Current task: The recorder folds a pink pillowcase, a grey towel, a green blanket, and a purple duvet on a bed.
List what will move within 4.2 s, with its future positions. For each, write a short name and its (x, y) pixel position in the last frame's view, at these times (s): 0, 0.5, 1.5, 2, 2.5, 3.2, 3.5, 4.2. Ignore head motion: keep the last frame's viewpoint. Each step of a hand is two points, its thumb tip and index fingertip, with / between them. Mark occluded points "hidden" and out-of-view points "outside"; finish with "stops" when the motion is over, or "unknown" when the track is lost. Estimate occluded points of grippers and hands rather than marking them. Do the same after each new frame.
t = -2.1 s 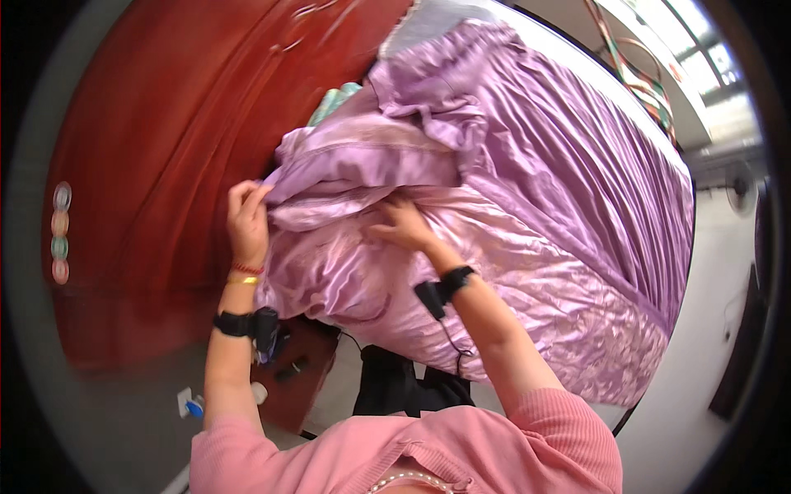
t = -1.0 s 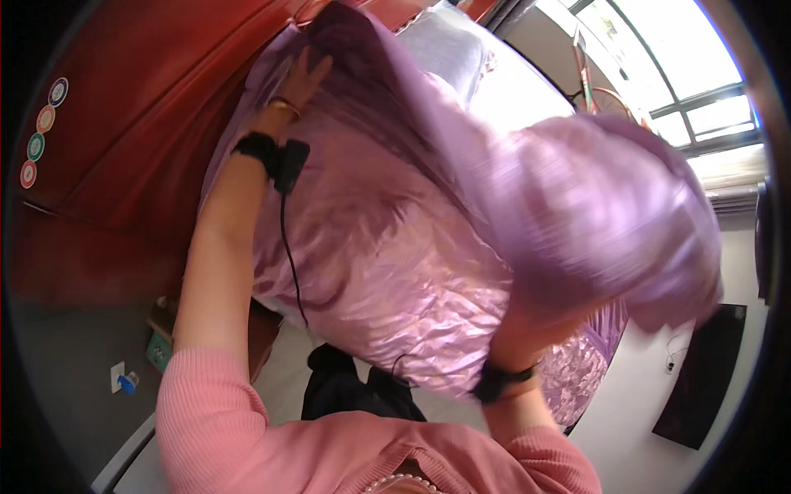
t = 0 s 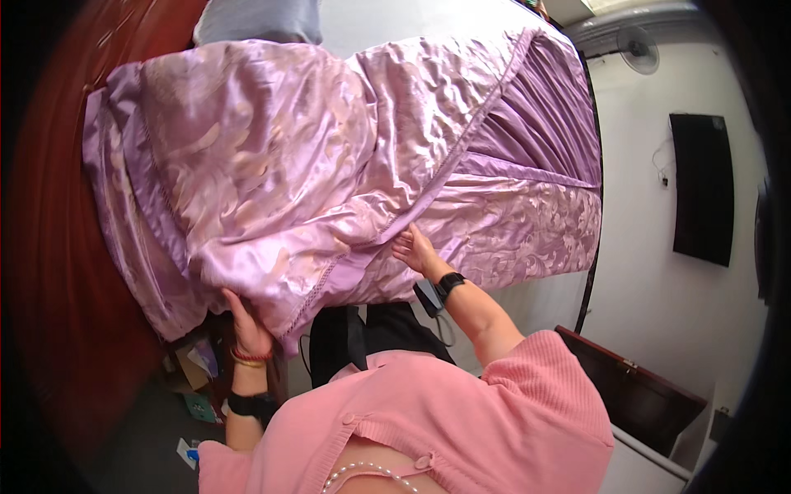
purple satin duvet: (365, 173) (380, 180) (432, 205) (503, 205) (516, 210) (549, 202) (531, 207) (547, 220)
left hand: (230, 289)/(252, 273) (103, 345)/(96, 332) (431, 294)/(439, 271) (453, 311)/(458, 304) (483, 272)/(480, 263) (532, 253)/(529, 246) (539, 262)/(535, 254) (521, 290)/(516, 277)
right hand: (399, 224)/(386, 232) (446, 165)/(434, 149) (485, 240)/(494, 241) (508, 294)/(503, 294) (554, 233)/(553, 233) (571, 217)/(570, 210) (556, 289)/(552, 290) (583, 251)/(593, 242)

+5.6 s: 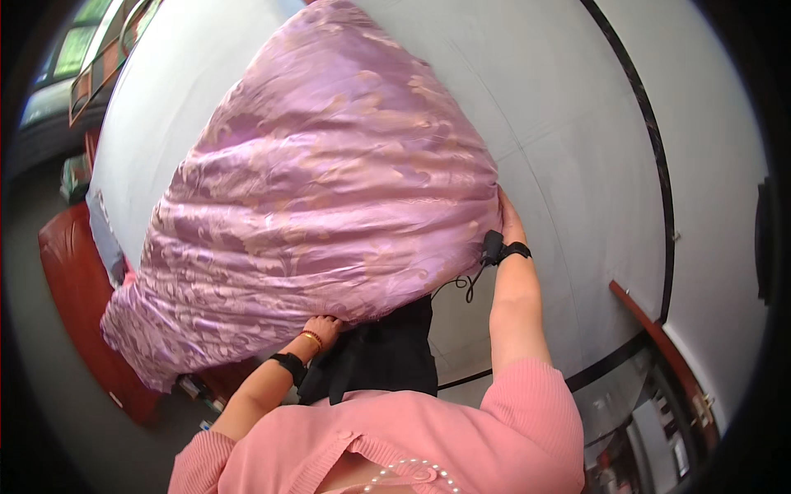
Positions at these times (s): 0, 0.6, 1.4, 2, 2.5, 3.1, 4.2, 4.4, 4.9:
purple satin duvet: (309, 210) (218, 255) (189, 307) (202, 290) (198, 281) (209, 272) (197, 274) (202, 283) (186, 294)
left hand: (337, 329)/(339, 322) (273, 253)/(302, 242) (211, 306)/(214, 302) (186, 245)/(176, 234) (172, 199)/(174, 194) (180, 189)/(184, 185) (176, 166)/(185, 161) (180, 201)/(187, 196) (184, 238)/(171, 222)
right hand: (502, 191)/(489, 188) (382, 251)/(365, 217) (266, 348)/(262, 338) (255, 337)/(256, 333) (253, 378)/(255, 377) (225, 306)/(226, 302) (228, 363)/(230, 360) (219, 380)/(220, 376) (220, 313)/(208, 296)

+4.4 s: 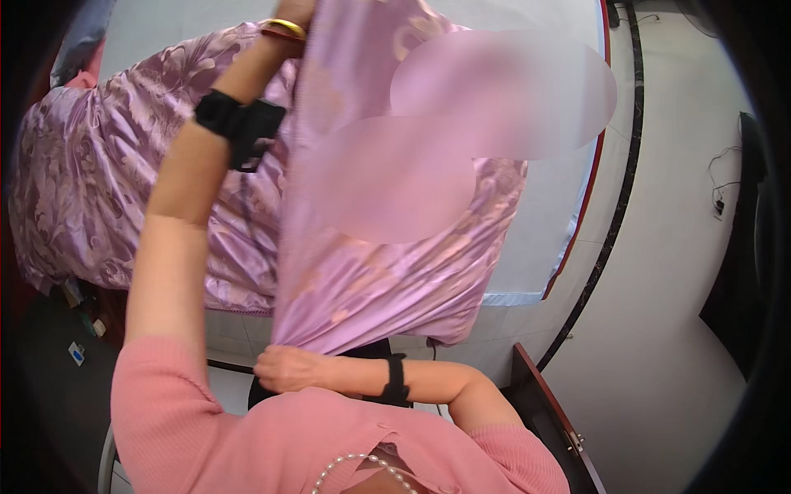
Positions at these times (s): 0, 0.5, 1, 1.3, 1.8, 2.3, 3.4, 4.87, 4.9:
purple satin duvet: (309, 185) (280, 189) (252, 193) (254, 208) (256, 228) (204, 214) (80, 233) (40, 224) (40, 224)
left hand: (332, 38)/(332, 40) (355, 108)/(359, 66) (321, 267)/(338, 236) (270, 306)/(261, 274) (294, 306)/(284, 286) (273, 288)/(271, 286) (73, 296)/(74, 295) (46, 267)/(44, 267) (47, 269)/(45, 268)
right hand: (285, 365)/(288, 359) (349, 262)/(350, 229) (410, 312)/(432, 292) (474, 328)/(483, 320) (476, 281)/(471, 279) (476, 296)/(465, 286) (258, 240)/(271, 228) unknown

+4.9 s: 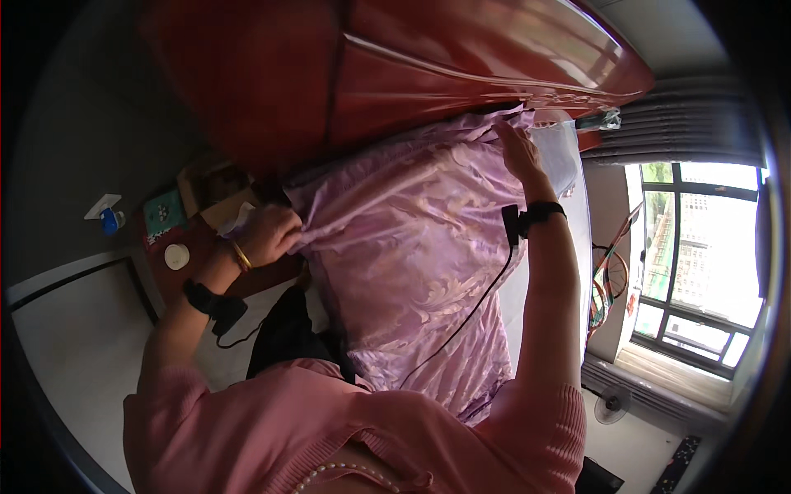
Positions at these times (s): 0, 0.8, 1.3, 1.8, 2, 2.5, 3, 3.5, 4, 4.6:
purple satin duvet: (414, 259) (418, 245) (415, 241) (418, 241) (416, 243) (427, 253) (426, 267) (435, 278) (477, 329) (439, 365)
left hand: (296, 231)/(296, 222) (293, 202)/(300, 187) (304, 197)/(313, 173) (298, 209)/(307, 196) (304, 206)/(316, 186) (314, 209)/(325, 191) (302, 196)/(304, 188) (247, 202)/(249, 177) (306, 375)/(313, 343) (384, 435)/(391, 429)
right hand: (507, 138)/(495, 124) (516, 122)/(504, 108) (524, 119)/(515, 95) (519, 124)/(517, 115) (541, 126)/(541, 119) (598, 210)/(598, 211) (614, 195)/(613, 194) (616, 134)/(612, 133) (631, 203)/(631, 197) (516, 389)/(515, 386)

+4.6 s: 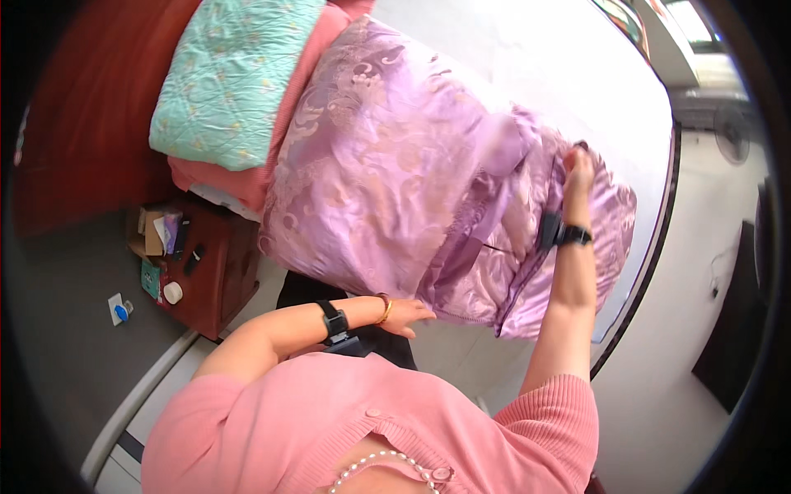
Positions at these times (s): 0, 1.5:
purple satin duvet: (439, 191) (445, 236)
left hand: (408, 329)/(420, 316) (426, 278)/(439, 277)
right hand: (568, 145)/(563, 142) (447, 448)/(446, 449)

